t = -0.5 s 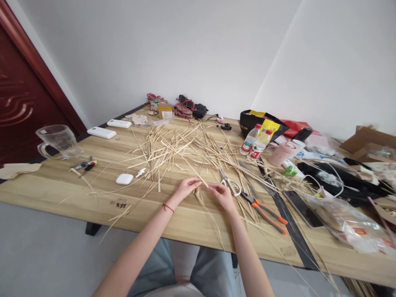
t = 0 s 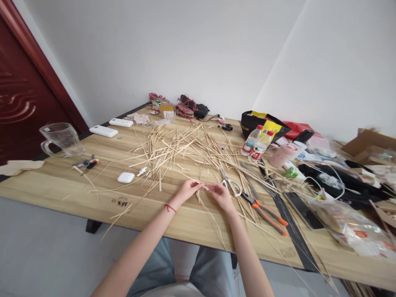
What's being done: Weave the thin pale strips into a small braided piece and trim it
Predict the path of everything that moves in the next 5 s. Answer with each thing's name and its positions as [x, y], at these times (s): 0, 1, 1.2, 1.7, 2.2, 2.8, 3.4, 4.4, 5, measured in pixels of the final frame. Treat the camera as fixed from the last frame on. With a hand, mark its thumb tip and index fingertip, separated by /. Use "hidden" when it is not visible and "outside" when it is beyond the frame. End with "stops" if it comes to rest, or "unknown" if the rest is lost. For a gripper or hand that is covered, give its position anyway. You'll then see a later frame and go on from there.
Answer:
left hand: [203, 185]/[205, 186] [200, 181]/[198, 181] [198, 178]/[195, 179] [202, 186]/[202, 186] [201, 184]/[201, 182] [204, 188]/[204, 187] [204, 186]/[204, 187] [205, 189]/[206, 188] [202, 184]/[200, 183]

